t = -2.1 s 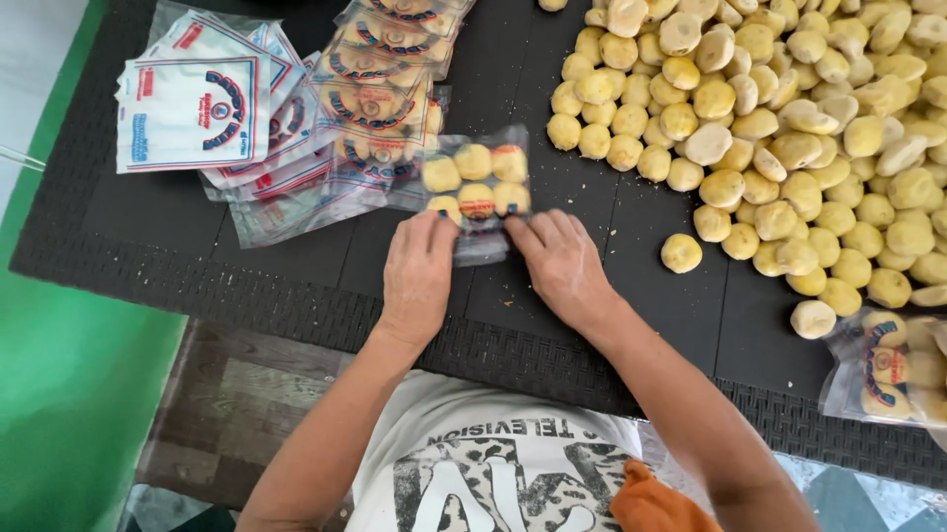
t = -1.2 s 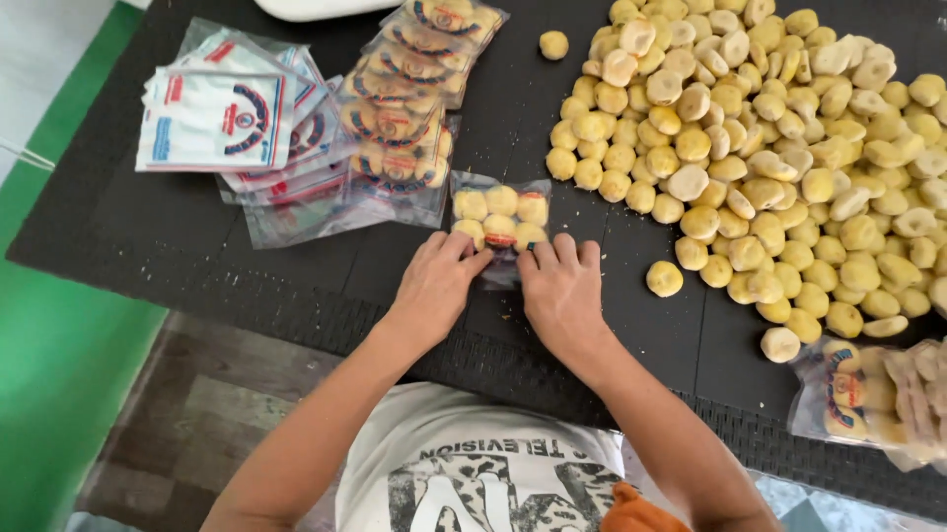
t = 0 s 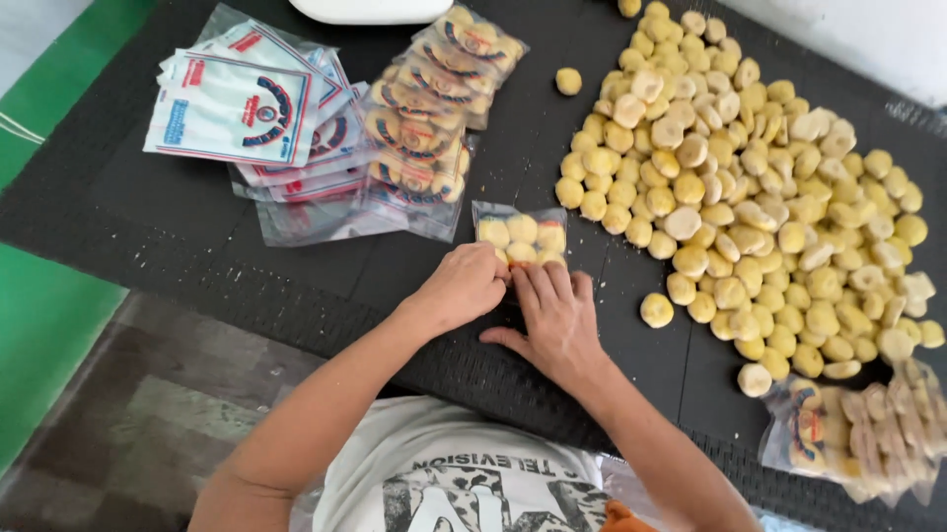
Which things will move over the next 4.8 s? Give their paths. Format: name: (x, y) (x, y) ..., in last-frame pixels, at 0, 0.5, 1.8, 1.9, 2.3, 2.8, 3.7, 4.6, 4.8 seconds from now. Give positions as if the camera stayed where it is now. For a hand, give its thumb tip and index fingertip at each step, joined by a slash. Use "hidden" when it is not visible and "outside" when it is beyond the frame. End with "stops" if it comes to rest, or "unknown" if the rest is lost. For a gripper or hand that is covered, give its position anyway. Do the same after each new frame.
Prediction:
clear printed bag of six cookies: (521, 241) (544, 107) (493, 11) stops
clear printed plastic cookie bag: (229, 108) (220, 117) (385, 155) (413, 169) (473, 194) (492, 210) (471, 240) (496, 235) (499, 229)
left hand: (501, 281)/(491, 293) (338, 146)/(324, 117) (443, 188)/(422, 185) (478, 212)/(461, 208) (497, 219)/(508, 199) (511, 194)/(510, 183) (478, 291)/(481, 271) (530, 276)/(533, 255) (534, 282)/(542, 249)
right hand: (493, 321)/(515, 271) (586, 68)/(561, 67) (464, 197)/(462, 195) (482, 189)/(472, 200) (549, 110)/(531, 86) outside (499, 147)/(504, 133) (548, 290)/(545, 289) (565, 288)/(561, 275)

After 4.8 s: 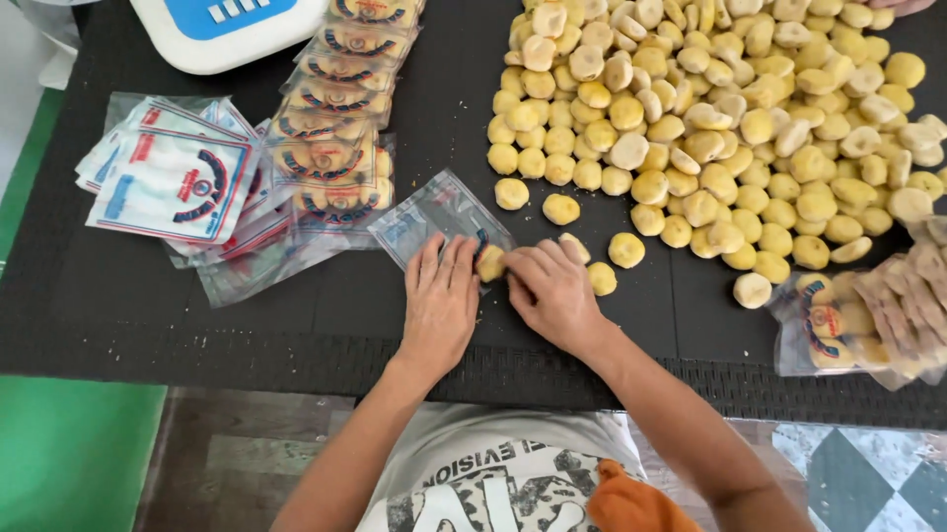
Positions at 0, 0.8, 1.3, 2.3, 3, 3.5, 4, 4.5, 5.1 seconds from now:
clear printed plastic cookie bag: (440, 229) (451, 235) (443, 238) (423, 232) (416, 223) (413, 229) (410, 234) (407, 239) (410, 229)
round yellow cookie: (511, 194) (537, 208) hidden hidden hidden hidden hidden hidden hidden
round yellow cookie: (490, 263) (485, 272) (482, 277) hidden hidden hidden hidden hidden (381, 242)
round yellow cookie: (561, 208) (561, 208) (561, 208) (492, 265) (477, 268) (466, 269) (457, 270) (448, 271) (439, 229)
left hand: (478, 274)/(475, 240) (463, 280)/(480, 245) (487, 276)/(480, 243) (470, 270)/(477, 243) (457, 257)/(460, 229) (464, 217)/(490, 190) unknown
right hand: (509, 271)/(500, 261) (533, 222)/(538, 204) (539, 269)/(534, 251) (484, 296)/(488, 244) (472, 292)/(484, 262) unknown

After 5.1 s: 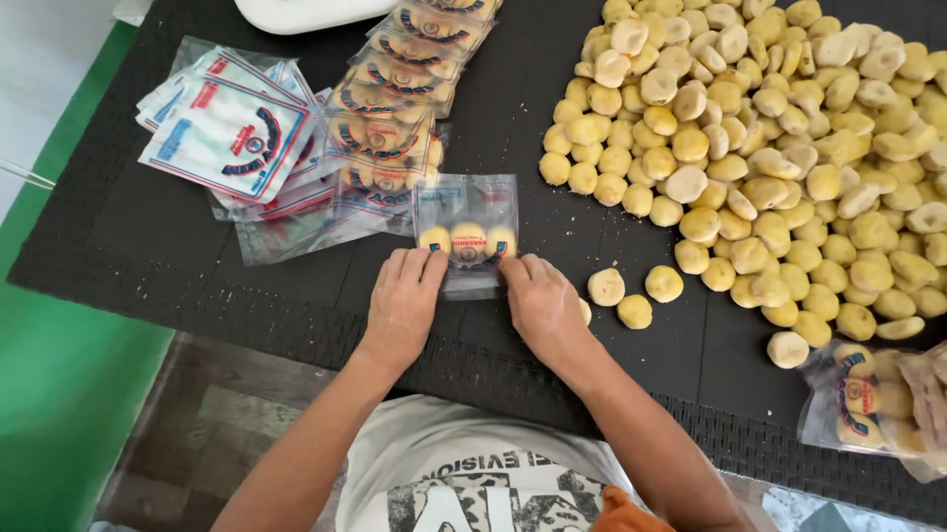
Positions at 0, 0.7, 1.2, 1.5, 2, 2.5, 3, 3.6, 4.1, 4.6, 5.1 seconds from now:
clear printed plastic cookie bag: (466, 233) (461, 223) (496, 230) (499, 232) (491, 222) (486, 234) (486, 228) (480, 229) stops
round yellow cookie: (435, 241) (429, 202) (457, 229) (458, 226) (455, 221) (445, 225) (448, 223) (444, 224) (439, 226) stops
round yellow cookie: (502, 241) (495, 198) (514, 204) (516, 203) (514, 200) (504, 203) (509, 205) (505, 209) (501, 211) stops
round cookie with pale underside: (605, 287) (605, 287) (605, 287) (610, 278) (516, 283) (508, 287) (508, 275) (505, 275) stops
round yellow cookie: (583, 312) (583, 312) (526, 285) hidden hidden hidden hidden hidden hidden hidden hidden
round yellow cookie: (555, 168) (555, 168) (555, 168) (555, 168) (555, 168) (555, 168) (546, 209) (534, 267) (528, 243) (522, 308) (526, 288)
left hand: (442, 269)/(443, 259) (434, 270)/(448, 233) (510, 274)/(517, 241) (520, 277)/(524, 242) (510, 264)/(514, 229) (536, 304)/(521, 248) (525, 284)/(515, 245) (512, 277)/(516, 251) stops
right hand: (510, 277)/(507, 270) (511, 280)/(502, 226) (530, 291)/(537, 271) (598, 297)/(598, 266) (533, 285)/(542, 268) (568, 181)/(579, 172) (553, 170)/(553, 159) (530, 308)/(539, 284) (517, 273)/(525, 248) (509, 311)/(511, 294) (521, 305)/(528, 281)

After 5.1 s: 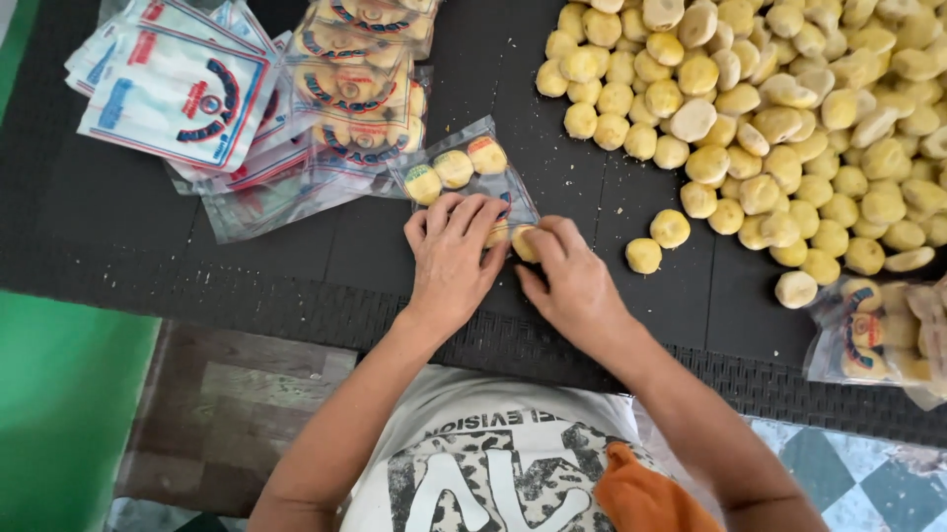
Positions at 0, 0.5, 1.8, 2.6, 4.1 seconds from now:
clear printed plastic cookie bag: (466, 183) (453, 172) (455, 173) (468, 173) outside
clear printed plastic cookie bag: (178, 93) (178, 93) (178, 93) (178, 93) (155, 98)
round yellow cookie: (423, 183) (412, 174) (417, 156) (432, 144) hidden
round cookie with pale underside: (497, 233) hidden hidden (467, 182) hidden
round yellow cookie: (525, 242) (512, 214) (501, 189) (504, 186) hidden
left hand: (509, 235)/(506, 204) (502, 215)/(505, 187) (507, 208)/(500, 171) (433, 211)/(436, 206) (253, 127)/(241, 116)
right hand: (521, 262)/(527, 235) (502, 235)/(526, 207) (510, 229)/(514, 232) (505, 227)/(495, 210) outside

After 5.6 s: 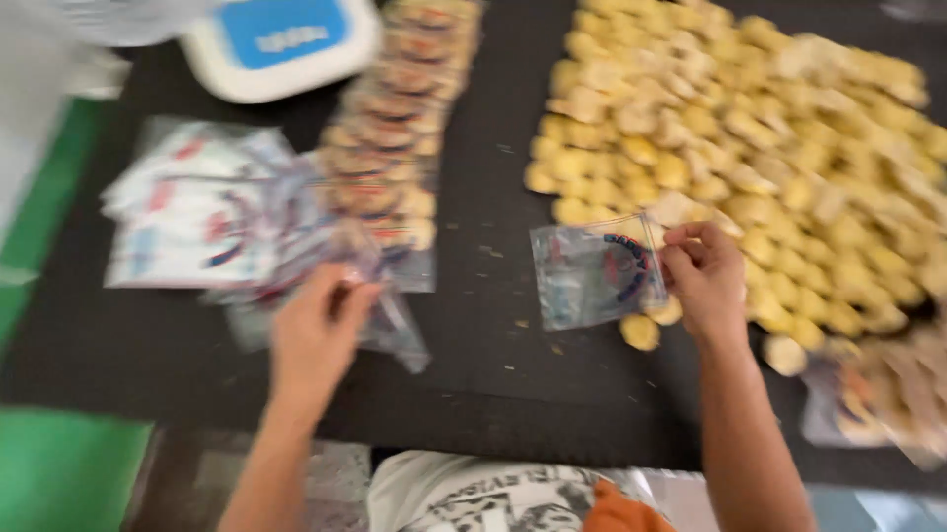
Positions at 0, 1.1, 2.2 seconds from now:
clear printed plastic cookie bag: (370, 307) (490, 308) (484, 268)
clear printed plastic cookie bag: (599, 272) (651, 327) (693, 317)
left hand: (375, 283)/(358, 287) (527, 323)/(521, 323) (517, 285)/(504, 290)
right hand: (665, 250)/(666, 241) (625, 346)/(629, 330) (562, 261)/(564, 253)

